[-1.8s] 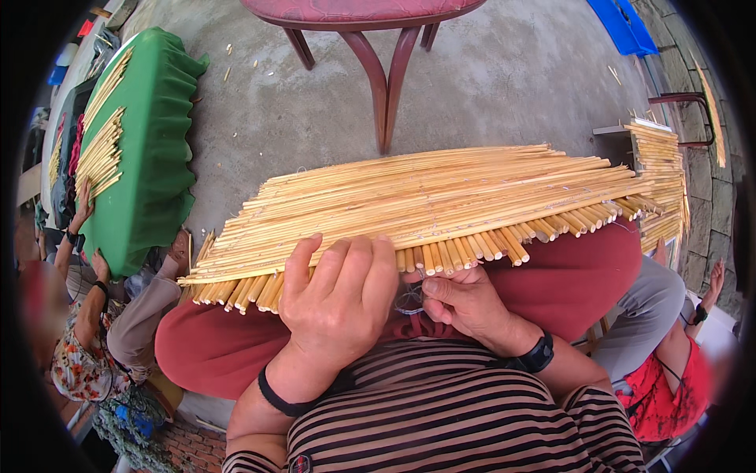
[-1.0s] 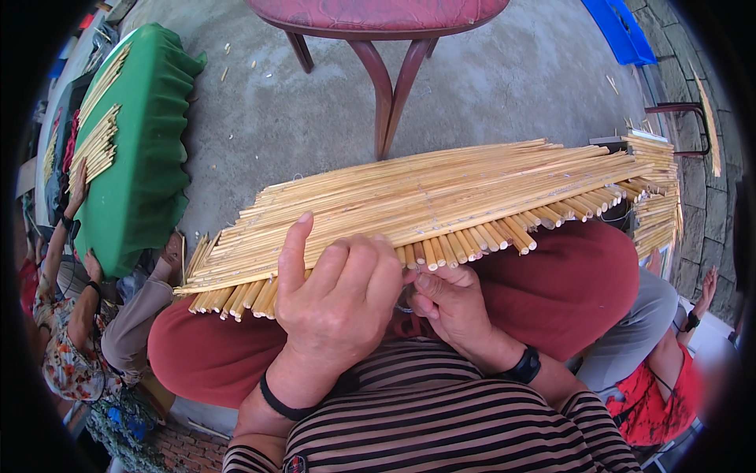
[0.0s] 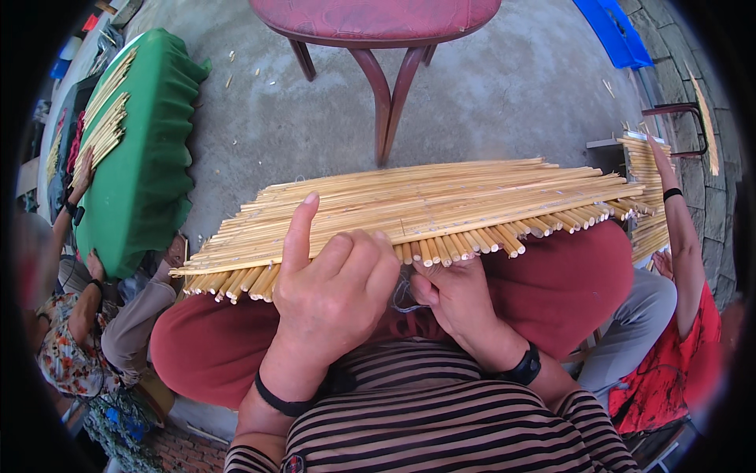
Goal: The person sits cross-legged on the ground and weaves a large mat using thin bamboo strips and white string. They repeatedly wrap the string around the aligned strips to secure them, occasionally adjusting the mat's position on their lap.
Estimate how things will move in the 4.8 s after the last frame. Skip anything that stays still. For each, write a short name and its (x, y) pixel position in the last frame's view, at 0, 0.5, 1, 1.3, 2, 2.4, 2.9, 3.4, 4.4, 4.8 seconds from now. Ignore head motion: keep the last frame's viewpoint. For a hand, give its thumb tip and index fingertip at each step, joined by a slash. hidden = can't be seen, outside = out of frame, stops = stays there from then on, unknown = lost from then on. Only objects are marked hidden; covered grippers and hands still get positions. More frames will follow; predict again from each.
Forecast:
woven bamboo strip mat: (408, 215) (403, 219) hidden hidden (472, 66) (405, 44) (370, 47) (364, 36) (439, 31) (450, 41)
white string: (403, 293) (396, 319) (396, 319) hidden hidden hidden hidden hidden hidden (419, 227)
metal sewing needle: (403, 227) (351, 385) hidden hidden hidden hidden hidden hidden hidden hidden
left hand: (379, 256)/(378, 246) (361, 255)/(368, 246) unknown
right hand: (419, 255)/(412, 261) (454, 272)/(456, 236) unknown

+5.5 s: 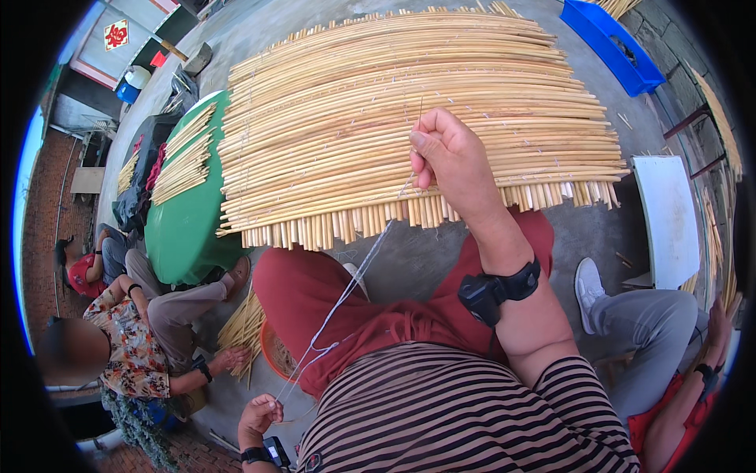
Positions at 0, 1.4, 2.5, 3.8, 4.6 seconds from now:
white string: (348, 290) (363, 306) (336, 108) (294, 164) (296, 146)
metal sewing needle: (421, 110) (420, 119) (430, 131) (432, 150) (427, 153)
left hand: (273, 403)/(275, 405) (301, 256)/(300, 222) (292, 64)/(316, 29) (360, 220)/(373, 197) (190, 101)/(185, 79)
right hand: (413, 132)/(413, 138) (405, 143)/(403, 145) (431, 152)/(433, 157) (439, 169)/(440, 173) (437, 170)/(438, 172)

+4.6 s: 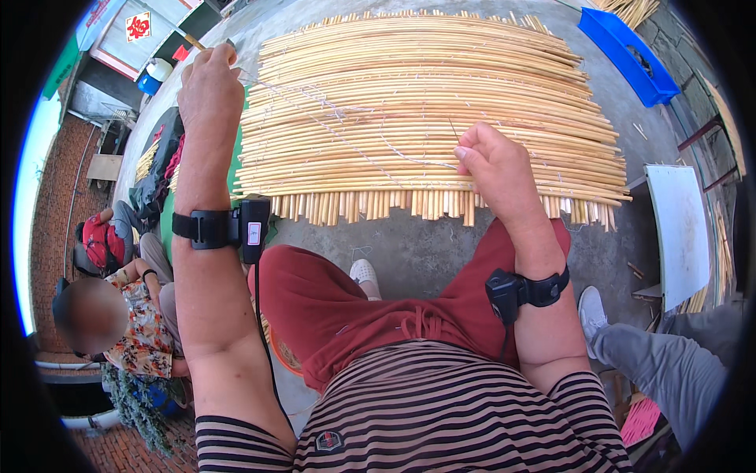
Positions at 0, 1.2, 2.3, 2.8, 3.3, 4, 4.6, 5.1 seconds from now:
woven bamboo strip mat: (423, 112) (423, 112) (388, 127) (378, 136) (380, 141) (377, 135) (372, 138) (367, 125)
white string: (337, 116) (352, 109) (333, 124) (333, 128) (332, 132) (344, 133) stops
left hand: (237, 70)/(235, 50) (280, 95)/(278, 77) (354, 191)/(380, 187) (374, 189)/(388, 194) (374, 189)/(386, 195) (336, 193)/(375, 188) (367, 181)/(387, 189) (344, 193)/(379, 198)
right hand: (464, 148)/(464, 150) (466, 139)/(461, 142) (365, 173)/(370, 177) (369, 177)/(369, 181) (369, 175)/(369, 176) (416, 156)/(411, 125) (459, 230)/(429, 180) (454, 221)/(414, 188)

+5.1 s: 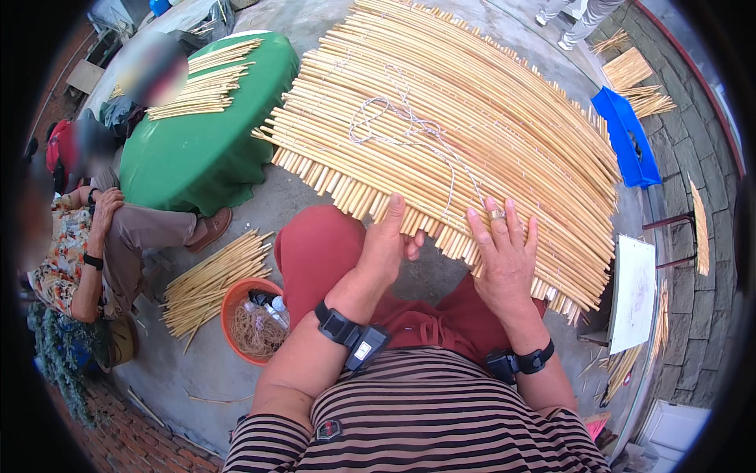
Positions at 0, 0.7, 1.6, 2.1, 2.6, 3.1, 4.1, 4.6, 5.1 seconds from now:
woven bamboo strip mat: (455, 136) (481, 141) (463, 132) (478, 127) stops
white string: (402, 124) (402, 124) (425, 122) (427, 123) (409, 120) (441, 131) (401, 147) (436, 78) (429, 71)
metal sewing needle: hidden hidden (562, 194) (600, 196) (635, 198) (635, 200) (634, 203) (631, 194) hidden
left hand: (394, 192)/(421, 208) (406, 193)/(413, 202) (407, 196)/(428, 213) (512, 215)/(531, 171) (438, 41)/(433, 48) (538, 188)/(535, 132) (315, 59)/(308, 62) outside (425, 271)/(419, 267)
right hand: (489, 252)/(472, 214) (548, 239)/(553, 225) (574, 208)/(579, 191) (562, 238)/(561, 215) (645, 210)/(644, 196) (559, 217)/(554, 193) (671, 271)/(669, 266) (627, 213)/(625, 205) (478, 197)/(473, 192)

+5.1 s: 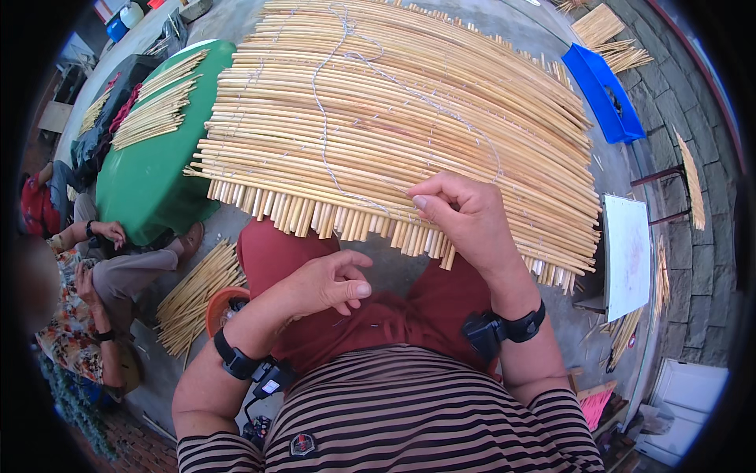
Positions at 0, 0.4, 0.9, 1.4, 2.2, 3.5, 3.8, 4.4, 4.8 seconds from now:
woven bamboo strip mat: (402, 118) (376, 124) (365, 130) (367, 132) (364, 133) stops
white string: (354, 59) (360, 55) (362, 57) (367, 58) (367, 59) (370, 53) (370, 55) (371, 54) (376, 55)
left hand: (372, 284)/(375, 272) (336, 190)/(343, 179) (339, 191)/(342, 179) (340, 191)/(343, 179) (342, 190)/(344, 179) (343, 190)/(349, 178) stops
right hand: (419, 197)/(414, 192) (424, 220)/(423, 222) (414, 223)/(412, 225) (421, 222)/(419, 225) (417, 217)/(414, 220) (392, 191)/(392, 190) (388, 185)/(389, 190) (385, 195)/(387, 192) (384, 212)/(387, 204)

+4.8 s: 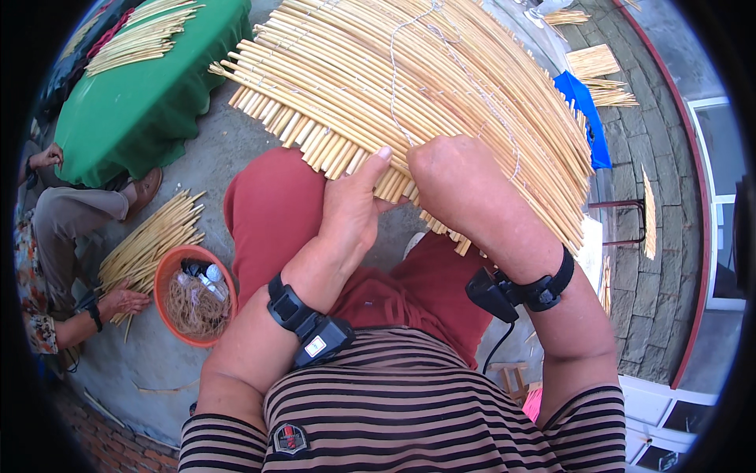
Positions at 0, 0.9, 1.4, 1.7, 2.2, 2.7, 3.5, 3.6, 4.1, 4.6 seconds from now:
woven bamboo strip mat: (425, 92) (422, 92) (427, 93) (429, 99) (428, 107) (426, 97) (453, 113) (439, 104) (434, 105) (450, 111)
white string: (431, 30) (431, 29) (431, 29) (432, 31) (407, 26) (407, 26) (395, 28) (395, 23) (412, 25) (367, 58)
left hand: (385, 152)/(381, 142) (385, 150)/(383, 141) (384, 150)/(378, 139) (385, 154)/(382, 142) (390, 158)/(386, 150) (377, 147)/(380, 153) (380, 137)/(378, 137) (375, 142)/(374, 141) (371, 148)/(375, 151) (376, 142)/(374, 142)
right hand: (426, 181)/(429, 174) (423, 192)/(419, 174) (408, 180)/(413, 169) (451, 208)/(451, 191) (429, 233)/(432, 221) (403, 188)/(409, 168) (393, 195)/(398, 179) (395, 189)/(404, 171) (389, 186)/(409, 165) (348, 241)/(346, 230)

